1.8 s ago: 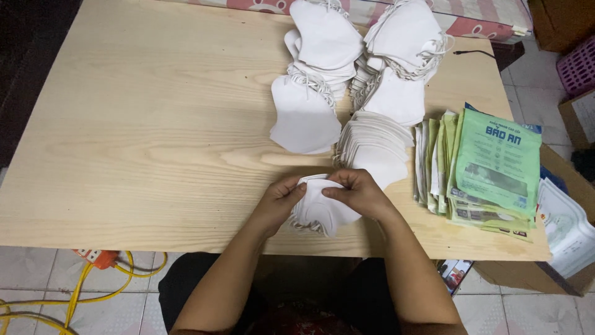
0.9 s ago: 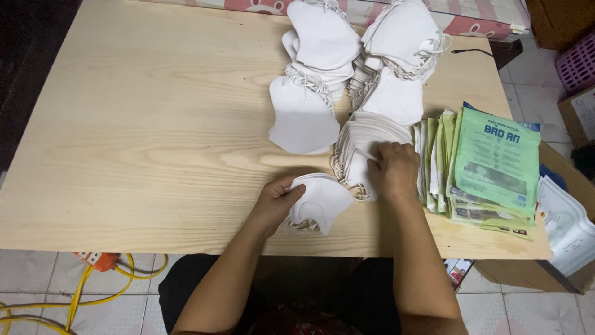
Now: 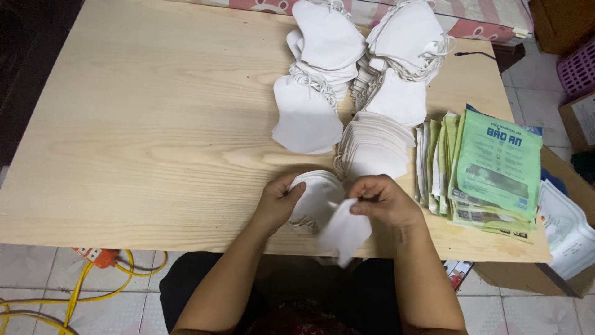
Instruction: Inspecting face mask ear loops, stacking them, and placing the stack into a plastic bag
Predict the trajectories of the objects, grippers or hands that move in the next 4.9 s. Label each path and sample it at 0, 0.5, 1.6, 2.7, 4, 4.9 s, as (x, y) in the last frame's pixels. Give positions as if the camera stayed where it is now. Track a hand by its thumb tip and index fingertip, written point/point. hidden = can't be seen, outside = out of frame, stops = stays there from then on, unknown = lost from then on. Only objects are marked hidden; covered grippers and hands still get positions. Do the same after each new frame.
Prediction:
white face mask: (344, 231) (348, 256) (324, 201) (325, 201) hidden hidden
white face mask: (379, 160) (379, 160) (379, 160) (379, 160) (365, 202) (326, 200)
right hand: (351, 213)/(350, 199) (362, 224)/(363, 218) (337, 181)/(338, 172) (327, 185)/(331, 174) (373, 196)/(375, 175) (380, 163)/(388, 147)

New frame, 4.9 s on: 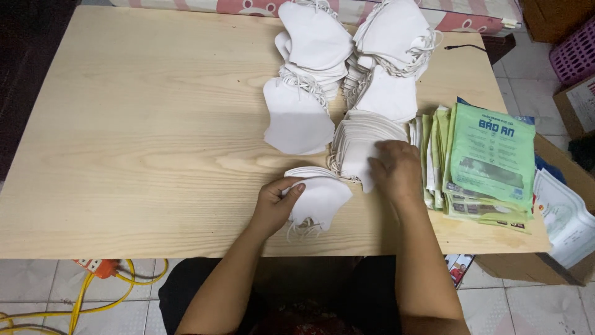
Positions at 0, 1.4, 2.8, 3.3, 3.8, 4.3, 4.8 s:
stack of white face masks: (316, 197) (301, 199) (304, 197) (308, 200) (303, 199) (296, 211) (293, 214)
white face mask: (368, 164) (301, 196) hidden hidden hidden hidden hidden
left hand: (301, 184)/(307, 181) (287, 181)/(284, 163) (300, 188)/(298, 179) (303, 202)/(301, 181) (285, 175)/(273, 158) (272, 176)/(292, 184) (272, 173)/(306, 180)
right hand: (372, 161)/(379, 145) (337, 221)/(312, 186) (327, 191)/(315, 180) (320, 207)/(320, 198) (295, 200)/(303, 185) (315, 203)/(303, 191) (315, 202)/(307, 185)

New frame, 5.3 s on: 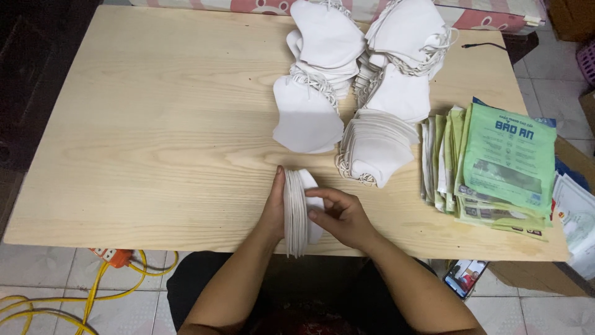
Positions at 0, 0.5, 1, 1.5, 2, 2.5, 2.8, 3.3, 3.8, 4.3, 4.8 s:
left hand: (284, 174)/(315, 182) (281, 170)/(312, 177) (287, 169)/(319, 180) (288, 171)/(314, 177) (290, 169)/(317, 176) (288, 170)/(315, 177) (291, 170)/(317, 178) (290, 170)/(316, 178) (290, 170)/(314, 178) (290, 167)/(316, 175) (307, 180)/(292, 166)
right hand: (310, 215)/(304, 195) (311, 211)/(307, 177) (307, 219)/(304, 188) (306, 219)/(305, 186) (311, 210)/(306, 188) (314, 213)/(311, 186) (311, 215)/(308, 186) (315, 206)/(307, 185) (316, 207)/(308, 187) (307, 220)/(306, 189) (315, 205)/(317, 178)

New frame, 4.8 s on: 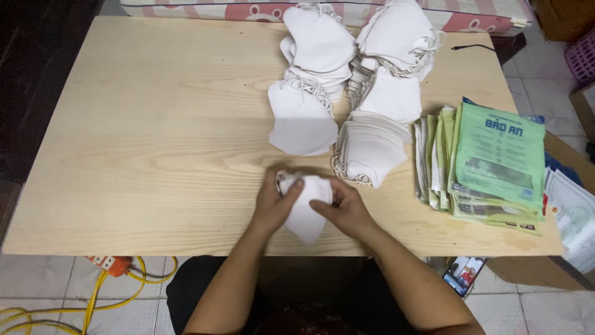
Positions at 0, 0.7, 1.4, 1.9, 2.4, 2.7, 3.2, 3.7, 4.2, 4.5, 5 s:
stack of white face masks: (306, 205) (249, 207) (190, 204) (174, 209) (261, 213) (330, 231) (359, 188) (306, 203) (301, 206) (297, 211) (271, 212)
green Bao An plastic bag: (502, 152) (502, 152) (451, 133) (368, 215) (279, 210) (279, 210) (266, 202) (246, 205) (240, 207) (239, 205) (278, 216)
left hand: (303, 181)/(288, 169) (256, 220)/(245, 201) (207, 219)/(205, 207) (198, 225)/(181, 210) (261, 229)/(253, 217) (318, 259)/(306, 228) (297, 208)/(286, 185) (272, 201)/(272, 195) (274, 202)/(274, 199) (273, 203)/(272, 191) (308, 235)/(311, 222)
right hand: (312, 205)/(313, 180) (264, 209)/(254, 182) (417, 164)/(420, 163) (316, 208)/(328, 211) (320, 172)/(297, 176) (334, 233)/(325, 219) (363, 191)/(364, 176) (310, 209)/(310, 193) (300, 208)/(301, 196) (294, 215)/(295, 205) (289, 211)/(294, 214)

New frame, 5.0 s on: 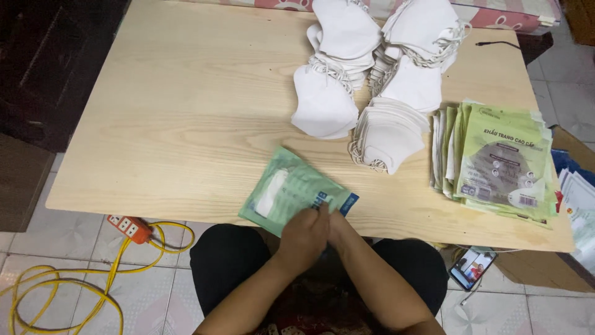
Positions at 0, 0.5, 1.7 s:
green Bao An plastic bag: (295, 195) (304, 223) (320, 202)
left hand: (320, 219)/(324, 206) (300, 198)/(301, 194) (292, 208)/(288, 181)
right hand: (301, 198)/(306, 202) (308, 207)/(302, 190) (342, 184)/(347, 183)

